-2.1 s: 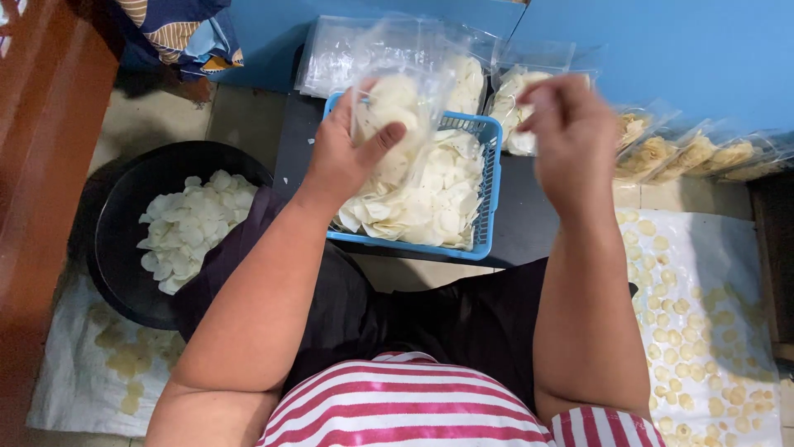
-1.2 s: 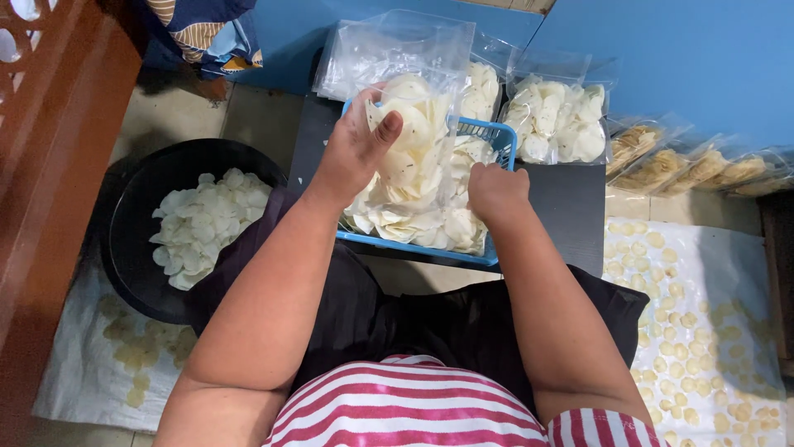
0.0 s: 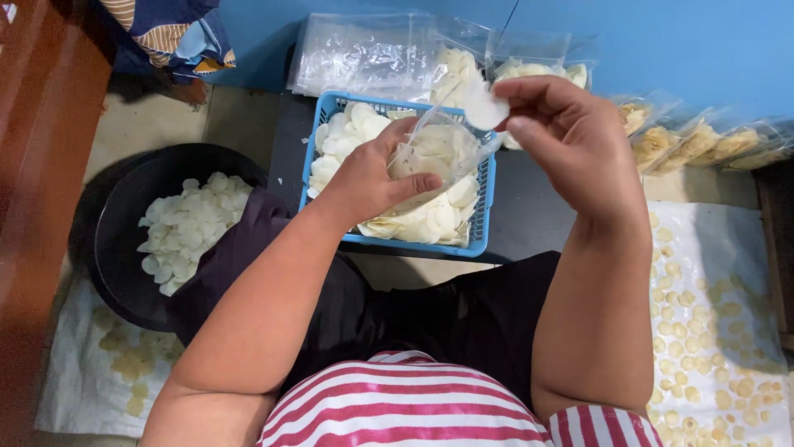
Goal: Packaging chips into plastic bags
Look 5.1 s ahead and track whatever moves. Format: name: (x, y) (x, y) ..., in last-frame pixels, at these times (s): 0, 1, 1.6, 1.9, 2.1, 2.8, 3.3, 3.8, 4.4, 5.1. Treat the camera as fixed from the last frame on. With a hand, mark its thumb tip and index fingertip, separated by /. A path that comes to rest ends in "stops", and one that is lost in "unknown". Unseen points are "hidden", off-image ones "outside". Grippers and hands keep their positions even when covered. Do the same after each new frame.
clear plastic bag of white chips: (434, 159) (438, 164) (441, 165) (438, 165) (434, 164) (431, 159) (427, 150) (370, 106) (378, 117) (368, 111)
round white chip: (485, 107) (455, 161) (448, 171) (441, 180) (436, 182) hidden hidden hidden hidden hidden
left hand: (439, 186)/(417, 122) (448, 207)/(432, 134) (452, 206)/(434, 133) (451, 210)/(433, 135) (450, 205)/(433, 134) (446, 200)/(430, 131) (439, 193)/(419, 123) (362, 112)/(349, 67) (363, 116)/(364, 79) (354, 107)/(347, 69)
right hand: (518, 127)/(501, 91) (492, 158)/(472, 157) (473, 153)/(464, 159) (467, 158)/(464, 161) (489, 136)/(458, 167) (447, 189)/(448, 181) (444, 177)/(444, 156) (478, 168)/(480, 161) (479, 186)/(475, 187) (493, 158)/(482, 146)

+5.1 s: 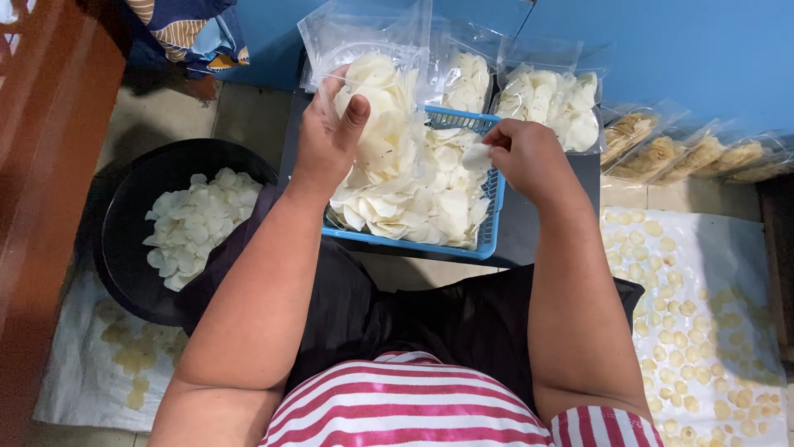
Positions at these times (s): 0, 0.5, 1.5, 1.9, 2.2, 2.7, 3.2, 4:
clear plastic bag of white chips: (378, 109) (407, 160) (413, 202) (410, 194) (413, 190) (416, 182) (418, 179) (424, 170)
round white chip: (478, 156) (527, 74) (438, 188) hidden hidden hidden hidden hidden
left hand: (365, 105)/(358, 67) (408, 146)/(410, 116) (429, 191)/(425, 174) (424, 176)/(421, 152) (425, 173)/(422, 149) (431, 181)/(423, 146) (433, 181)/(425, 143) (436, 170)/(427, 136)
right hand: (501, 159)/(489, 147) (548, 82)/(554, 69) (497, 187)/(469, 182) (482, 188)/(469, 168) (479, 178)/(467, 162) (477, 182)/(467, 178) (479, 182)/(473, 171) (479, 168)/(475, 161)

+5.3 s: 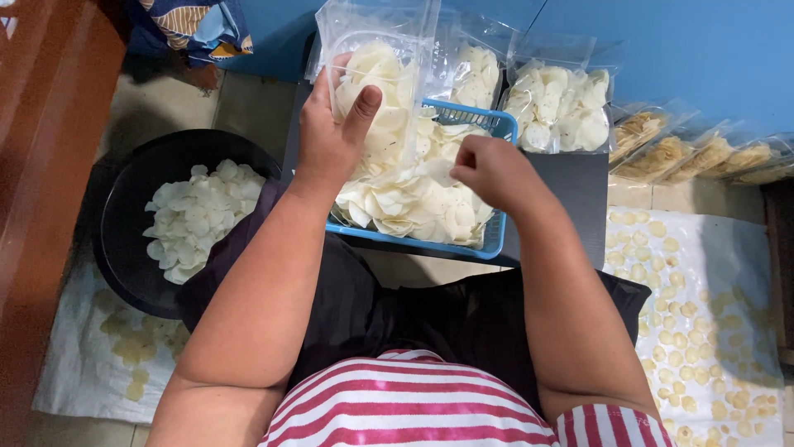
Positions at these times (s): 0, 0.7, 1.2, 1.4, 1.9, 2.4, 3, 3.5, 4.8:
clear plastic bag of white chips: (377, 97) (432, 124) (446, 140) (444, 139) (441, 138) (410, 95) (395, 90) (402, 97) (443, 141)
round white chip: (442, 173) (522, 79) (459, 144) (451, 148) hidden hidden hidden hidden hidden
left hand: (380, 95)/(357, 57) (444, 166)/(416, 91) (457, 189)/(439, 106) (461, 187)/(442, 108) (457, 178)/(445, 107) (429, 136)/(387, 64) (409, 111)/(374, 58) (417, 121)/(382, 63) (452, 188)/(438, 107)
right hand: (457, 177)/(464, 175) (544, 92)/(573, 73) (480, 140)/(486, 134) (480, 132)/(476, 135) (438, 182)/(434, 156) (548, 78)/(525, 68) (445, 177)/(431, 160) (456, 162)/(458, 166) (491, 132)/(480, 144)

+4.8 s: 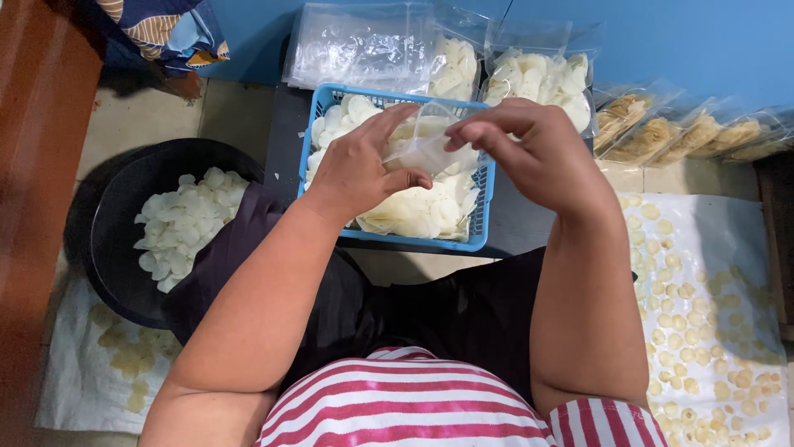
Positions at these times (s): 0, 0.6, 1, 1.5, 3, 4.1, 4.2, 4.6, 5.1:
clear plastic bag of white chips: (422, 140) (418, 140) (421, 135) (419, 130) (343, 62) (351, 62) (351, 62) (352, 63) (360, 66)
round white chip: (428, 153) (414, 163) hidden hidden hidden hidden hidden hidden hidden
round white speckled chip: hidden hidden hidden hidden hidden (436, 153) (439, 153) (442, 145) (449, 135)
left hand: (433, 187)/(414, 107) (434, 189)/(414, 108) (418, 191)/(400, 109) (421, 173)/(397, 101) (370, 111)/(307, 57) (373, 117)/(314, 58) (373, 115)/(313, 58) (373, 117)/(313, 59) (378, 123)/(321, 63)
right hand: (465, 129)/(456, 142) (437, 176)/(421, 160) (451, 137)/(438, 125) (448, 140)/(452, 126) (414, 190)/(411, 179) (453, 152)/(445, 144) (454, 157)/(438, 142) (450, 144)/(443, 134) (459, 139)/(459, 123)

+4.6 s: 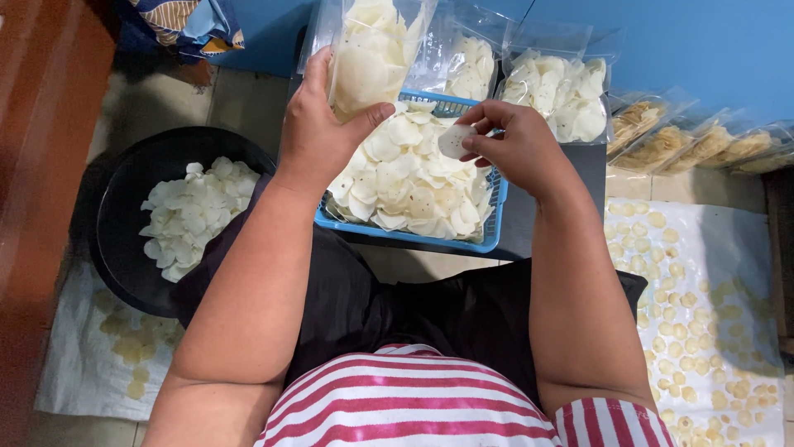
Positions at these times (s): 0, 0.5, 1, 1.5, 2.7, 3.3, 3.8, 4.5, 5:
clear plastic bag of white chips: (371, 55) (378, 58) (385, 64) (400, 80) (438, 134) (432, 130) (382, 67) (380, 70) (387, 73)
round white speckled chip: (457, 142) (465, 132) (483, 119) (542, 69) (455, 150) (433, 145) (389, 80) (388, 78) (394, 83)
left hand: (390, 110)/(332, 49) (394, 117)/(339, 54) (398, 122)/(346, 56) (406, 143)/(367, 70) (420, 182)/(414, 110) (417, 177)/(407, 104) (386, 125)/(345, 62) (391, 125)/(344, 63) (396, 131)/(354, 64)
right hand: (465, 141)/(459, 131) (474, 137)/(475, 120) (506, 119)/(503, 99) (559, 86)/(573, 64) (509, 102)/(485, 133) (468, 158)/(460, 129) (494, 119)/(489, 116) (464, 183)/(464, 184) (495, 146)/(484, 136)

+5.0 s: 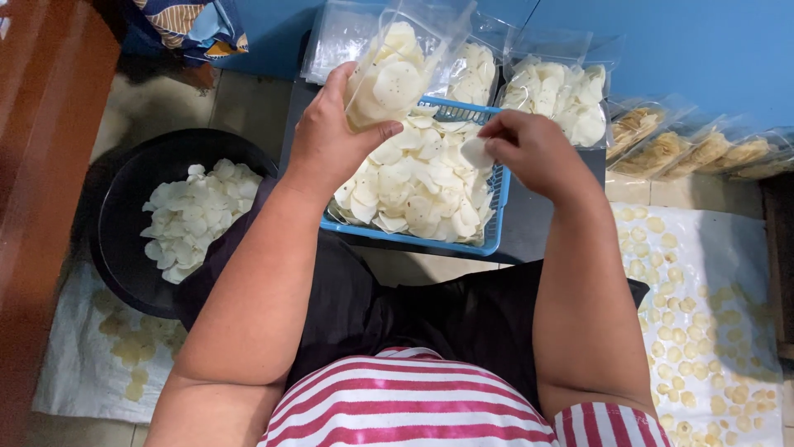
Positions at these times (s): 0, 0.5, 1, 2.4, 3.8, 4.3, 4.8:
clear plastic bag of white chips: (390, 75) (429, 128) (442, 143) (396, 75) (445, 121) stops
round white speckled chip: (397, 84) (429, 138) hidden hidden hidden hidden hidden
round white chip: (478, 153) (518, 93) (468, 151) hidden hidden hidden hidden
round white chip: hidden hidden hidden hidden (484, 118) (456, 129) (443, 125)
left hand: (398, 133)/(357, 66) (412, 177)/(396, 105) (417, 194)/(415, 121) (399, 133)/(360, 67) (415, 163)/(412, 98) (422, 169)/(419, 101) (422, 164)/(418, 97)
right hand: (496, 148)/(485, 138) (543, 97)/(550, 81) (489, 149)/(490, 135) (490, 142)/(487, 137) (509, 118)/(507, 110) (475, 130)/(481, 114) (485, 115)/(470, 123)

